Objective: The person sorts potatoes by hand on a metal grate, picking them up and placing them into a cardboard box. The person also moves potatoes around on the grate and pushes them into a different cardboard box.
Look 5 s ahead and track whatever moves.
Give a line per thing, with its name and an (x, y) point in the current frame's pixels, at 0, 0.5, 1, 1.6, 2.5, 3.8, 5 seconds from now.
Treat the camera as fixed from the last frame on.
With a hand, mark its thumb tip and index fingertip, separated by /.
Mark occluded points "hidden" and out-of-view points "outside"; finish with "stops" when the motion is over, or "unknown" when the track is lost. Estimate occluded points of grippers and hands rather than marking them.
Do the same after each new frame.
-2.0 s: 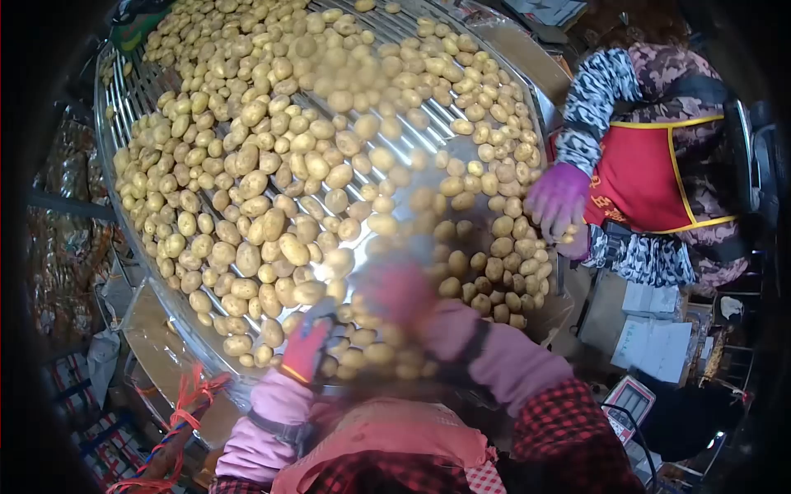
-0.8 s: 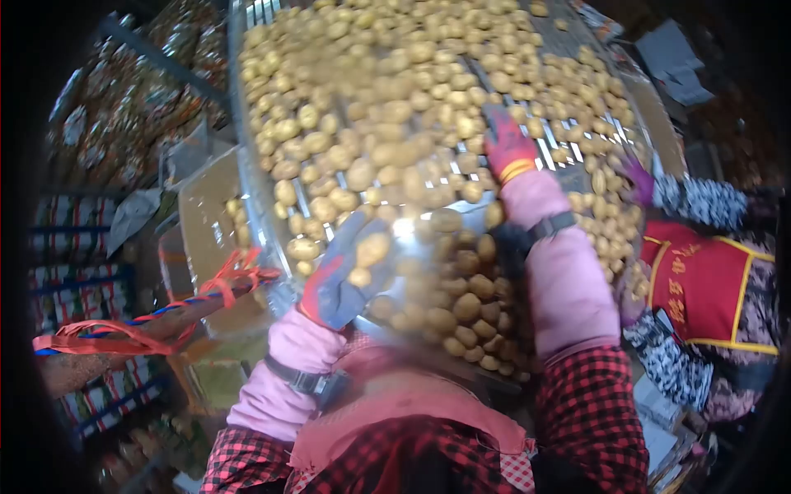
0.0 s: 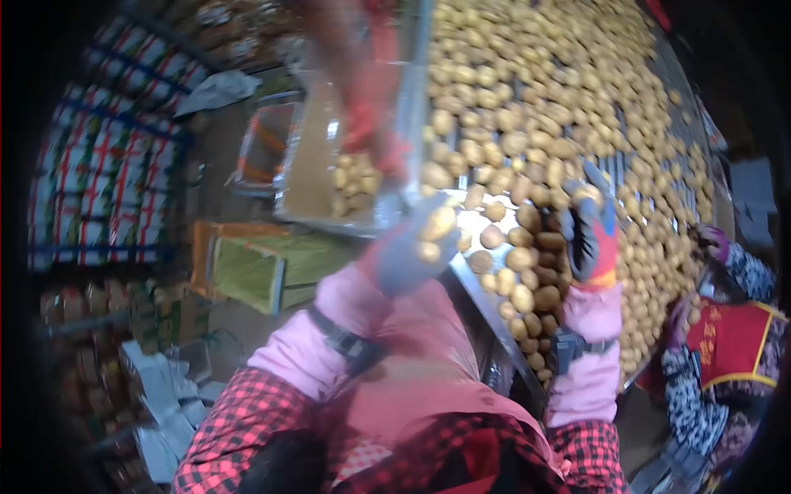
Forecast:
pair of small yellow potatoes: (435, 232) (317, 260) (202, 264) (265, 282) hidden hidden hidden
large yellow potato: (586, 195) (226, 327) hidden hidden hidden hidden hidden
left hand: (442, 226)/(451, 202) (321, 257)/(334, 247) (185, 270)/(203, 253) (259, 270)/(262, 273) (305, 256)/(304, 248) (527, 286)/(552, 275) (526, 286)/(545, 271)
right hand: (592, 193)/(587, 166) (233, 299)/(180, 255) (336, 287)/(328, 257) (400, 320)/(409, 294) (472, 358)/(486, 341) (636, 366)/(655, 363) (587, 361)/(601, 348)

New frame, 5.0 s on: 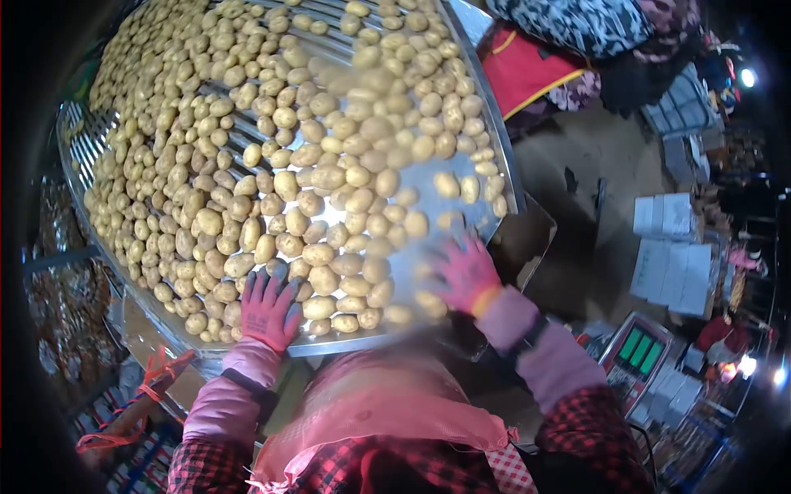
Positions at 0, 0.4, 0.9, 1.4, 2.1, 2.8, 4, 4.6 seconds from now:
left hand: (297, 312)/(292, 284) (296, 313)/(292, 285) (297, 314)/(292, 285) (258, 318)/(247, 293) outside (213, 444)/(172, 407) (316, 335)/(312, 300) (174, 408)/(183, 398)
right hand: (431, 272)/(430, 241) (300, 177)/(321, 129) (414, 253)/(412, 219) (475, 297)/(496, 250) outside (427, 315)/(458, 245) (358, 310)/(364, 272) (387, 280)/(395, 243)

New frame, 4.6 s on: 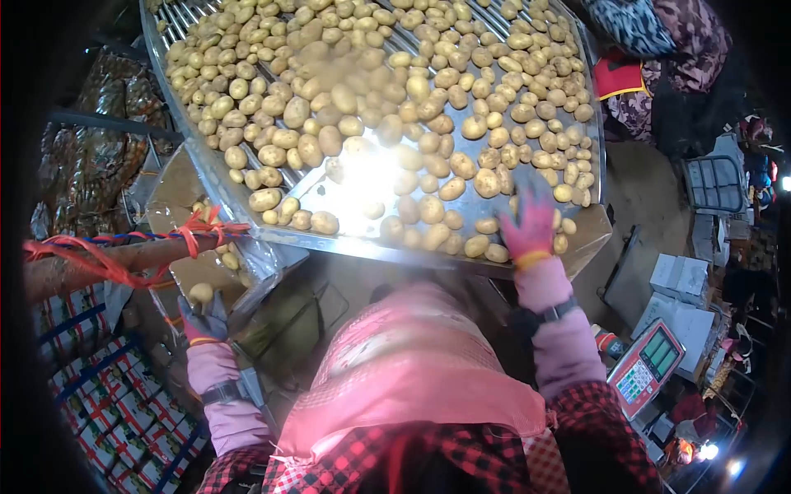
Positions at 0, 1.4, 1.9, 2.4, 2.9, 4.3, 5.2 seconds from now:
left hand: (183, 293)/(198, 287) (326, 88)/(312, 67) (356, 249)/(368, 211) (169, 312)/(196, 335) (215, 451)/(222, 451) (346, 203)/(344, 165) (344, 207)/(337, 168)
right hand: (502, 212)/(523, 181) (495, 226)/(510, 185) (494, 230)/(518, 189) (509, 260)/(535, 227) (513, 306)/(534, 274) (501, 253)/(509, 223) (498, 252)/(507, 220)

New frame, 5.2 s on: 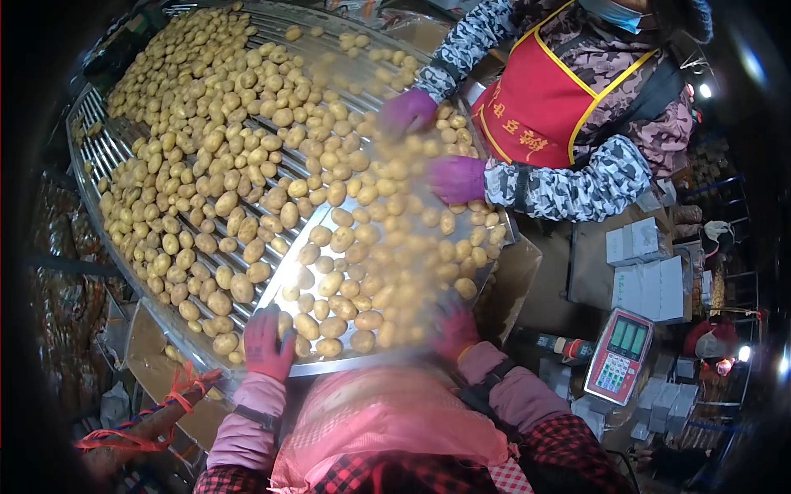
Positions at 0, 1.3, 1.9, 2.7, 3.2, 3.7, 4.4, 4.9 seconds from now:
oval yellow potato: hidden hidden hidden hidden hidden hidden (339, 206) (294, 314)
left hand: (290, 338)/(273, 309) (288, 337)/(272, 310) (238, 261)/(218, 242) (261, 330)/(238, 307) (261, 331)/(238, 310) (263, 334)/(240, 314) (262, 333)/(238, 315) (295, 321)/(279, 295)
right hand: (431, 330)/(429, 302) (430, 331)/(428, 299) (432, 329)/(428, 301) (433, 164)/(446, 143) (421, 163)/(430, 145) (426, 169)/(438, 150) (339, 229)/(333, 189) (312, 329)/(294, 287)

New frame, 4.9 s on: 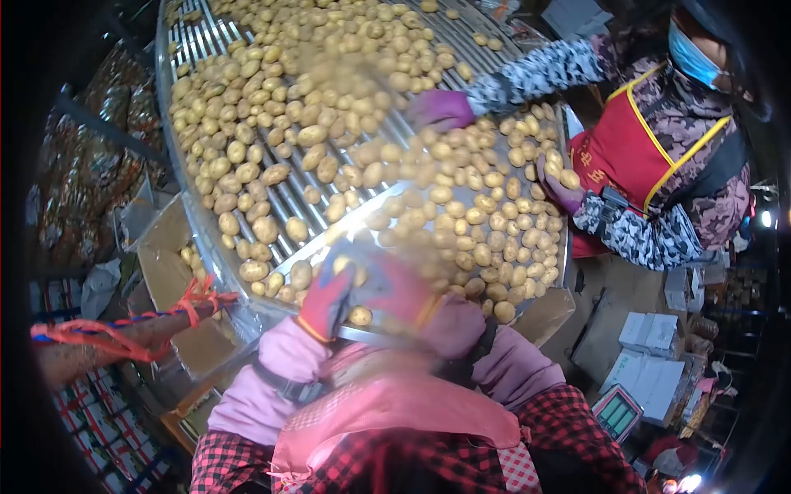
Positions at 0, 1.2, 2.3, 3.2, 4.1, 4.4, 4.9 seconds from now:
oval yellow potato: (349, 269) (218, 373) hidden hidden hidden hidden hidden
left hand: (347, 277)/(339, 244) (230, 366)/(228, 348) (329, 266)/(334, 233) (331, 252)/(320, 219) (315, 265)/(310, 233) stops
right hand: (361, 291)/(360, 243) (352, 330)/(349, 306) (450, 372)/(456, 356) (454, 366)/(452, 353) (393, 329)/(390, 297) (457, 287)/(459, 265) (414, 235)/(405, 223)

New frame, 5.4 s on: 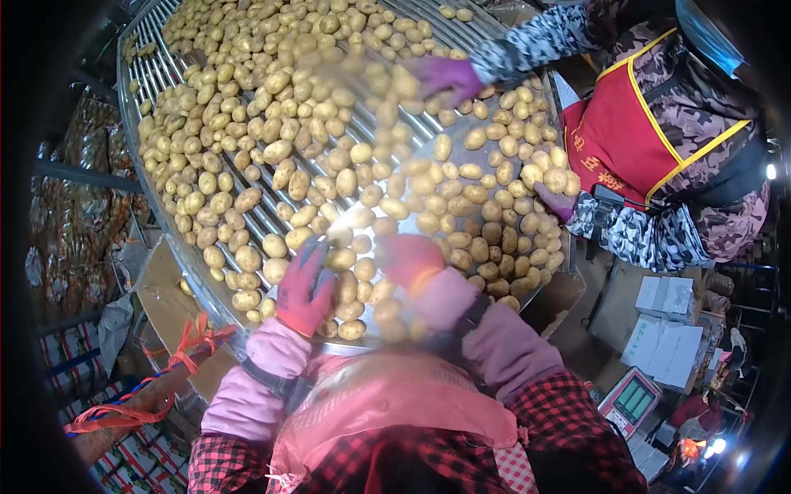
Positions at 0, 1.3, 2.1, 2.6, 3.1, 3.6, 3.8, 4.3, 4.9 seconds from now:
handful of small potatoes: hidden (337, 241) (314, 235) (320, 244) (317, 238) (316, 235) (312, 239) (325, 259) (323, 263)
left hand: (330, 277)/(325, 244) (333, 240)/(351, 218) (297, 224)/(315, 208) (300, 228)/(320, 214) (296, 221)/(314, 208) (287, 223)/(314, 204) (282, 228)/(311, 210) (308, 239)/(340, 230) (307, 244)/(339, 226)
right hand: (381, 259)/(382, 241) (459, 122)/(471, 102) (422, 94)/(412, 89) (433, 104)/(429, 93) (437, 88)/(439, 69) (380, 154)/(379, 145) (382, 157)/(383, 145) (339, 258)/(336, 209) (413, 178)/(399, 161)

